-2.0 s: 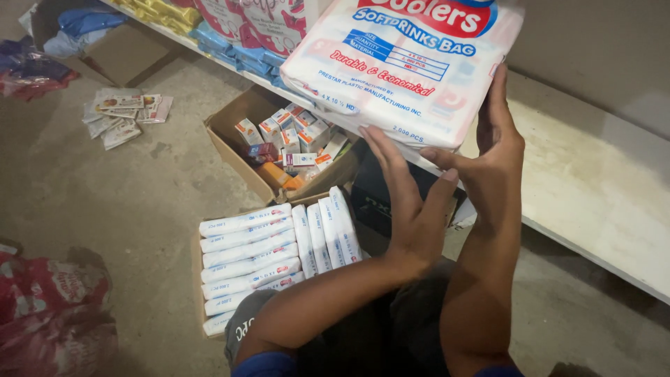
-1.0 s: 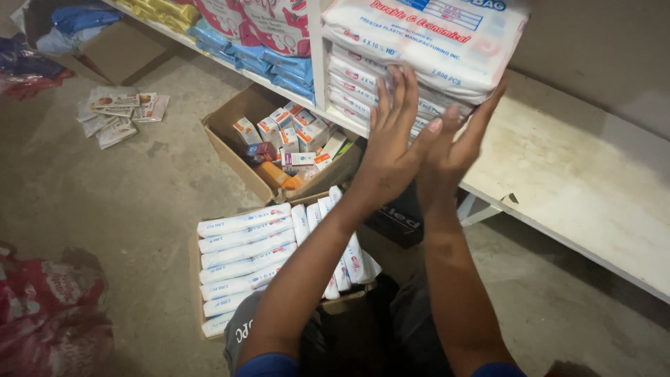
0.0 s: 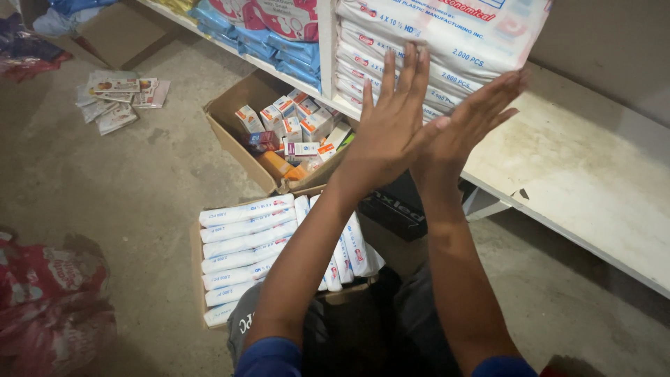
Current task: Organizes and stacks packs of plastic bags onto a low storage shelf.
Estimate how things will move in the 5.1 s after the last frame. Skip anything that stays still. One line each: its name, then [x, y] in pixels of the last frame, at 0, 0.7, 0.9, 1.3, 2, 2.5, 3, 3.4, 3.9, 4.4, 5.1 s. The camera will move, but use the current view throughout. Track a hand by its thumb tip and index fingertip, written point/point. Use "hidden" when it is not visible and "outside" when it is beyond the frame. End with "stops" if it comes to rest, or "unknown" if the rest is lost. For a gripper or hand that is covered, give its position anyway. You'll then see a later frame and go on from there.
white Coolers plastic bag pack: [445, 23] [447, 22] [445, 19] [446, 22] [431, 62] stops
white Coolers plastic bag pack: [355, 243] [355, 243] [355, 243] [355, 243] [355, 243] [355, 243] [340, 233] [336, 237] [336, 236] [338, 238] [331, 211]
left hand: [443, 117]/[421, 51] [434, 121]/[404, 52] [443, 123]/[404, 51] [439, 127]/[414, 52] [239, 203]/[218, 178] [226, 246]/[204, 229] [307, 252]/[294, 231] [318, 248]/[304, 233] [344, 223]/[326, 228] [341, 219]/[329, 232] [351, 285]/[325, 222]
right hand: [434, 108]/[505, 84] [414, 106]/[480, 81] [416, 105]/[478, 80] [400, 112]/[451, 78] [263, 209]/[268, 157] [324, 242]/[327, 219] [329, 236]/[348, 219] [329, 250]/[346, 224] [329, 244]/[345, 223] [328, 251]/[347, 220] [325, 221]/[346, 204]

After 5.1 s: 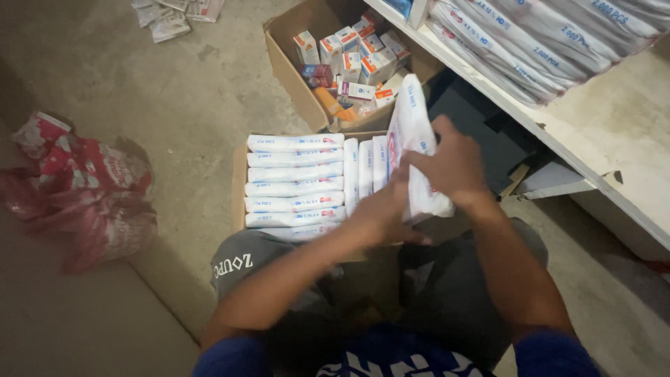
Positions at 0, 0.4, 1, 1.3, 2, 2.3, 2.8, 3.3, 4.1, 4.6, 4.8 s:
white Coolers plastic bag pack: [416, 147] [408, 128] [369, 115] [427, 146] [390, 152] [415, 147] [429, 168] [434, 168] [389, 122] [416, 82] [423, 85]
left hand: [420, 230]/[403, 158] [416, 190]/[390, 134] [331, 145]/[329, 111] [417, 218]/[427, 182] [440, 204]/[464, 170] [422, 168]/[422, 128] [372, 146]/[374, 126] [382, 153]/[393, 117] [322, 112]/[333, 76] [348, 128]/[337, 90] [356, 122]/[342, 88]
right hand: [405, 156]/[431, 143] [416, 140]/[436, 114] [431, 120]/[409, 155] [427, 126]/[399, 162] [426, 198]/[397, 214] [437, 214]/[407, 225] [463, 216]/[428, 222] [474, 187]/[437, 190] [477, 116]/[434, 116] [452, 138]/[454, 110] [456, 133]/[460, 112]

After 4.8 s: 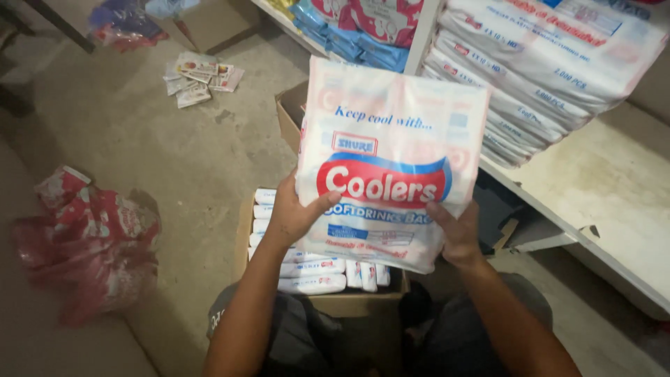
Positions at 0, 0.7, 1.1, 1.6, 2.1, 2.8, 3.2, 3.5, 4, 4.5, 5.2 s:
white Coolers plastic bag pack: [387, 170] [389, 164] [409, 176] [602, 131] [585, 91] [608, 35] [589, 5] [571, 2] outside outside outside
left hand: [338, 194]/[327, 165] [340, 193]/[329, 167] [333, 191]/[328, 164] [383, 134]/[441, 79] [481, 175]/[488, 150] [542, 47]/[549, 44] [562, 12]/[573, 15] [545, 18]/[525, 25] [569, 123]/[571, 41] [566, 109]/[609, 10] [592, 105]/[617, 19]
right hand: [428, 202]/[431, 183] [429, 204]/[434, 180] [455, 224]/[462, 194] outside outside [621, 171]/outside [600, 124]/[667, 61] [580, 118]/[669, 64] [600, 91]/[659, 47] [618, 107]/outside [603, 105]/outside

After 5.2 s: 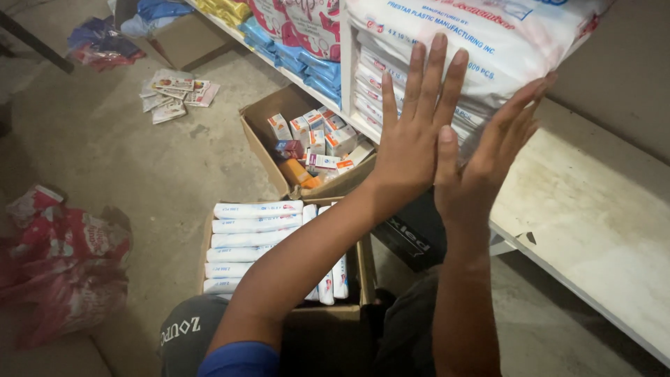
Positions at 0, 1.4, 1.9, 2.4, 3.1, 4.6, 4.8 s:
white Coolers plastic bag pack: [340, 274] [340, 274] [328, 252] [331, 250] [333, 228] [307, 190] [297, 190]
left hand: [450, 126]/[454, 56] [311, 227]/[310, 203] [323, 252]/[325, 247] [318, 280]/[318, 271] [321, 238]/[318, 221] [227, 201]/[231, 189] [223, 189]/[233, 181]
right hand: [453, 126]/[532, 98] [321, 212]/[327, 182] [329, 255]/[326, 235] [316, 260]/[325, 239] [337, 229]/[333, 211] [398, 198]/[405, 178] [399, 189]/[400, 170]

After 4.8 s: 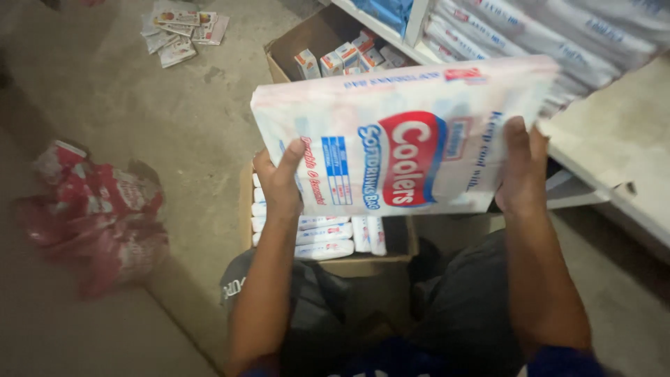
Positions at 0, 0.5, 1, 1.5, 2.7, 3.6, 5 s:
white Coolers plastic bag pack: [403, 141] [397, 82] [330, 88] [358, 84] outside outside outside
left hand: [300, 148]/[303, 136] [280, 133]/[312, 109] [258, 131]/[288, 105] [266, 136]/[300, 108] [533, 13]/outside outside outside
right hand: [534, 129]/[515, 104] [591, 161]/[478, 88] [590, 113]/[479, 63] [567, 137]/[461, 105] outside outside [661, 33]/outside

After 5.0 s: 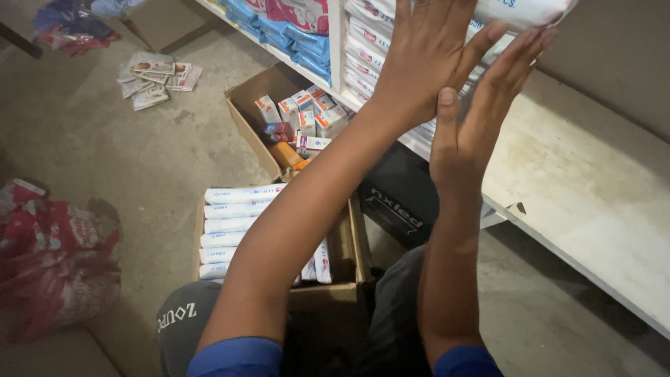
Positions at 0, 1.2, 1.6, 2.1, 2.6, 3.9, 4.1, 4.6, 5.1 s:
white Coolers plastic bag pack: [322, 260] [322, 260] [303, 237] [313, 239] [307, 233] [275, 169] [238, 153] [195, 144] [173, 196]
left hand: [482, 51]/outside [307, 239]/[303, 240] [310, 247]/[306, 244] [315, 262]/[309, 254] [296, 238]/[300, 235] [242, 196]/[255, 179] [200, 176]/[220, 156] [151, 185]/[185, 156] [151, 203]/[168, 154]
right hand: [453, 99]/[515, 61] [312, 224]/[296, 210] [314, 233]/[299, 225] [318, 234]/[312, 234] [326, 239]/[302, 230] [333, 157]/[354, 128] [315, 176]/[320, 153] [291, 197]/[292, 175] [290, 206]/[263, 207]

